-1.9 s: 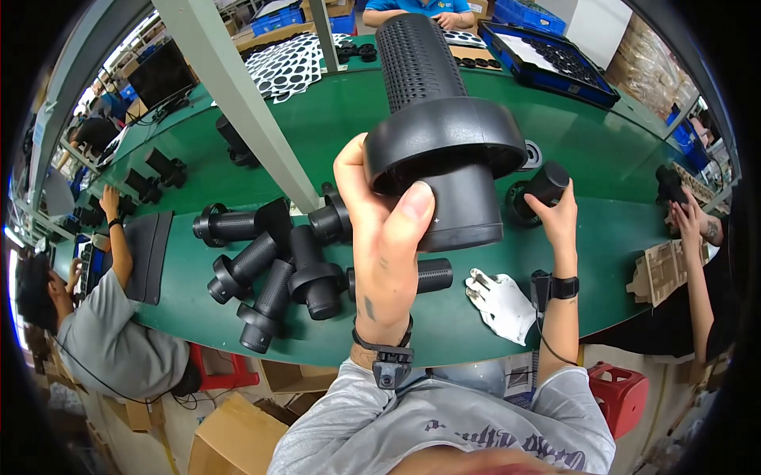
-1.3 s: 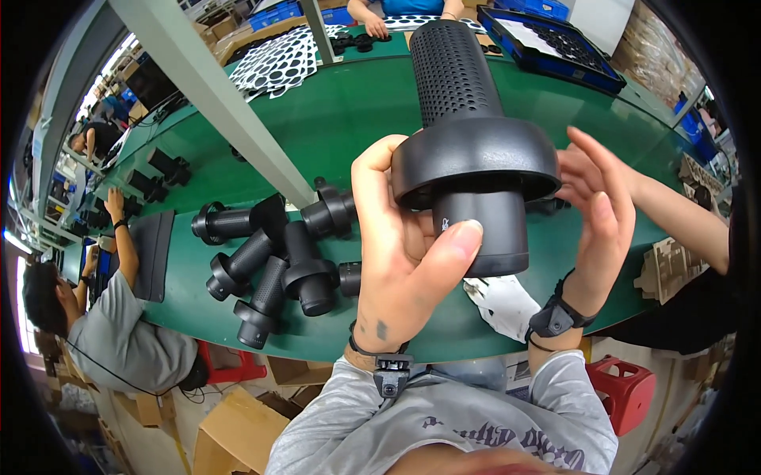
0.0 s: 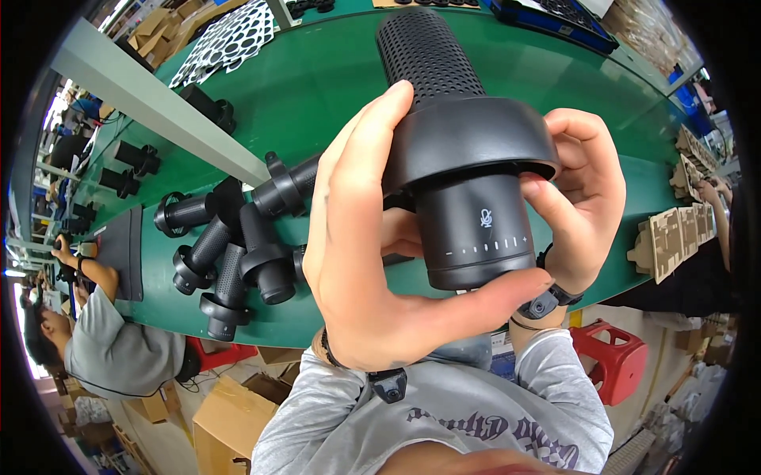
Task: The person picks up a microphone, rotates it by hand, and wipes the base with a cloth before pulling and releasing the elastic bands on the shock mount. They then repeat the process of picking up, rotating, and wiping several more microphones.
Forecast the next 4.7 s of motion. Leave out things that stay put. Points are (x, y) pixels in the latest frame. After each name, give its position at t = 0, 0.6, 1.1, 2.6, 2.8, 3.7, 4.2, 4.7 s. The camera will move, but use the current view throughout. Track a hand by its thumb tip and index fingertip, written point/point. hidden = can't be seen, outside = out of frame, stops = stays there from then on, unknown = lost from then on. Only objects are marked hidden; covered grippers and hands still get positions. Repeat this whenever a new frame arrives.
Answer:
black microphone with shock mount: (461, 148) (481, 112) (496, 120) (549, 105) (546, 113) (563, 183) (572, 189) (310, 78)
left hand: (526, 276)/(367, 83) (501, 276)/(322, 82) (489, 278)/(351, 63) (413, 203)/(398, 140) (436, 219)/(439, 157) (529, 213)/(575, 241) (551, 269)/(572, 240) (343, 170)/(380, 116)
right hand: (512, 179)/(536, 114) (491, 155)/(490, 83) (479, 154)/(478, 111) (561, 148)/(553, 98) (545, 179)/(562, 134) (628, 115)/(568, 46) (622, 100)/(558, 38) (536, 195)/(535, 181)

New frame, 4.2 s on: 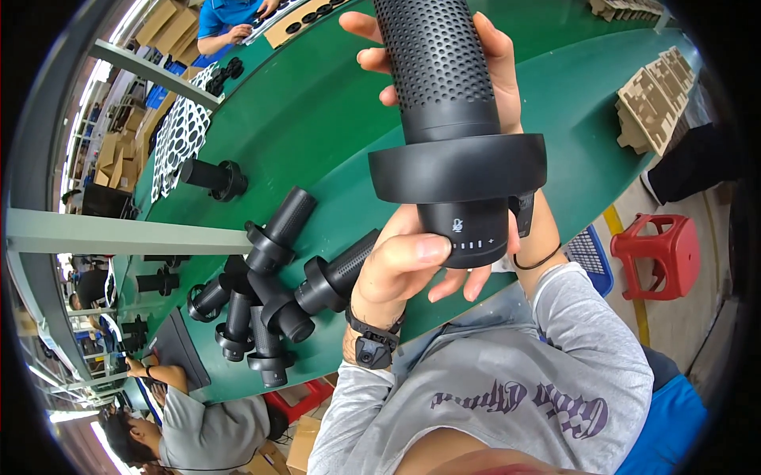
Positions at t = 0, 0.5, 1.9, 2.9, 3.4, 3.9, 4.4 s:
black microphone with shock mount: (452, 137) (194, 201) (278, 180) (330, 181) (348, 198) (342, 213) (355, 214)
stained white glove used as cloth: (459, 240) (459, 240) (433, 267) (416, 334) (430, 333) (442, 344) (425, 361)
left hand: (437, 238)/(504, 178) (234, 249)/(266, 179) (297, 273)/(343, 192) (355, 290)/(390, 199) (359, 320)/(394, 216) (346, 338)/(369, 222) (359, 334)/(380, 227)
right hand: (469, 5)/(364, 2) (472, 142)/(469, 128) (480, 208)/(478, 122) (495, 326)/(474, 275) (447, 317)/(469, 297) (465, 323)/(463, 339) (450, 307)/(435, 332)

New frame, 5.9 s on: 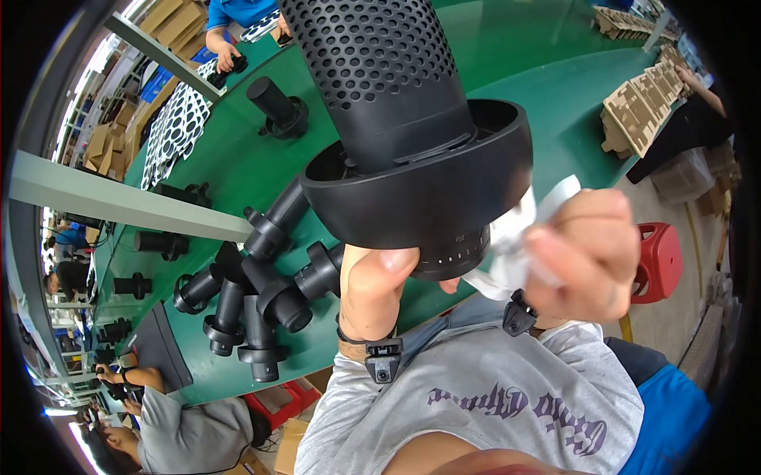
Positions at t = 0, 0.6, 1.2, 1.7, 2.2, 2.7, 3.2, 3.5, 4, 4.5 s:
black microphone with shock mount: (407, 137) (413, 137) (288, 123) (290, 123) (349, 120) (353, 122) (361, 126) (364, 126) (390, 124) (414, 128)
stained white glove used as cloth: (514, 243) (496, 242) (509, 192) (485, 189) (518, 199) (461, 235) (452, 234) (452, 241) (479, 238) (497, 243)
left hand: (365, 262)/(445, 206) (388, 239)/(436, 167) (249, 214)/(340, 123) (249, 201)/(325, 117) (335, 188)/(400, 142) (338, 218)/(411, 157) (348, 221)/(395, 158) (365, 227)/(410, 173) (361, 232)/(413, 178) (347, 233)/(410, 173)
right hand: (508, 254)/(517, 238) (494, 263)/(493, 248) (513, 152)/(513, 131) (493, 201)/(490, 190) (536, 156)/(532, 148) (479, 232)/(465, 212) (474, 236)/(458, 208) (464, 254)/(435, 230) (500, 229)/(492, 196) (511, 251)/(503, 219)

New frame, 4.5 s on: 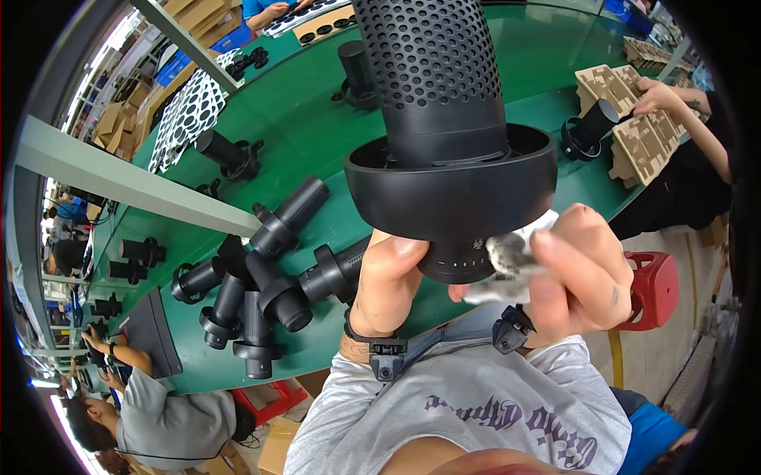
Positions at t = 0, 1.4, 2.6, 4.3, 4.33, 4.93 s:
black microphone with shock mount: (447, 142) (444, 140) (496, 130) (550, 99) stops
stained white glove used as cloth: (514, 261) (528, 264) (460, 228) stops
black microphone with shock mount: hidden hidden hidden (300, 104) (315, 98) (469, 142)
black microphone with shock mount: hidden hidden hidden (367, 131) (381, 129) (518, 239)
left hand: (371, 239)/(437, 186) (386, 215)/(468, 174) (461, 188)/(438, 177) (237, 429)/(221, 424) (237, 397)/(204, 379) (463, 235)/(387, 155)
right hand: (525, 270)/(525, 240) (531, 261)/(552, 243) (498, 109)/(490, 74) (328, 90)/(304, 64) (348, 82)/(330, 49) (534, 93)/(478, 32)

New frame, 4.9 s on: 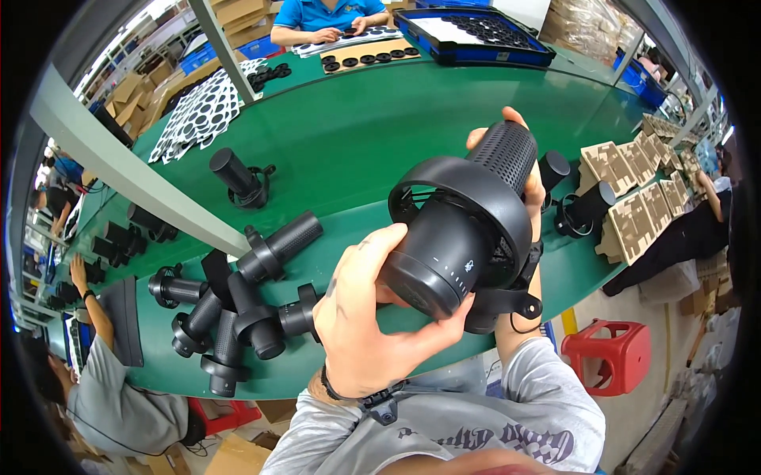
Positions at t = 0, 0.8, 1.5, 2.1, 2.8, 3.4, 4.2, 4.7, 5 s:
black microphone with shock mount: (468, 216) (481, 229) (474, 237) (492, 230) (509, 224) (547, 84) (445, 91) (515, 119) (487, 183)
black microphone with shock mount: (497, 309) (522, 310) (521, 316) (531, 317) (514, 274) (494, 233) (475, 239) (405, 211) (361, 196)
left hand: (447, 301)/(393, 221) (450, 326)/(472, 280) (465, 322)/(496, 349) (483, 340)/(496, 342) (471, 327)/(472, 304) (477, 300)/(450, 238) (480, 310)/(455, 251) (367, 261)/(346, 218) (337, 252)/(294, 214)
right hand: (538, 177)/(498, 104) (549, 172)/(484, 109) (553, 178)/(485, 122) (560, 207)/(525, 116) (584, 194)/(538, 114) (589, 145)/(548, 119) (532, 121)/(476, 118) (549, 126)/(564, 109) (491, 169)/(502, 140)

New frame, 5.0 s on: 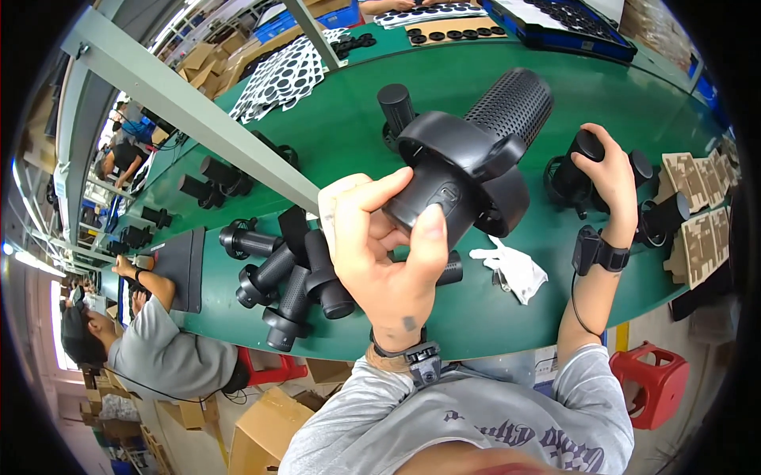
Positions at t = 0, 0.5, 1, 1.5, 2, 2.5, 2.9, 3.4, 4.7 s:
black microphone with shock mount: (575, 173) (607, 158) (607, 158) (607, 158) (607, 158) hidden hidden hidden hidden
black microphone with shock mount: (470, 160) (546, 202) (540, 207) (537, 213) (516, 226) (555, 293) (546, 299) (540, 311) (418, 244)
left hand: (439, 213)/(400, 170) (548, 266)/(541, 210) (541, 259)/(526, 212) (544, 274)/(536, 226) (512, 312)/(510, 257) (471, 344)/(488, 316) (489, 340)/(486, 334) (497, 344)/(490, 356) (462, 296)/(437, 258)
right hand: (580, 159)/(591, 132) (573, 124)/(548, 112) (555, 125)/(535, 120) (541, 129)/(521, 129) (529, 136)/(511, 135) (568, 221)/(559, 197) (555, 228)/(542, 206) (545, 233)/(534, 214) (484, 283)/(480, 272)

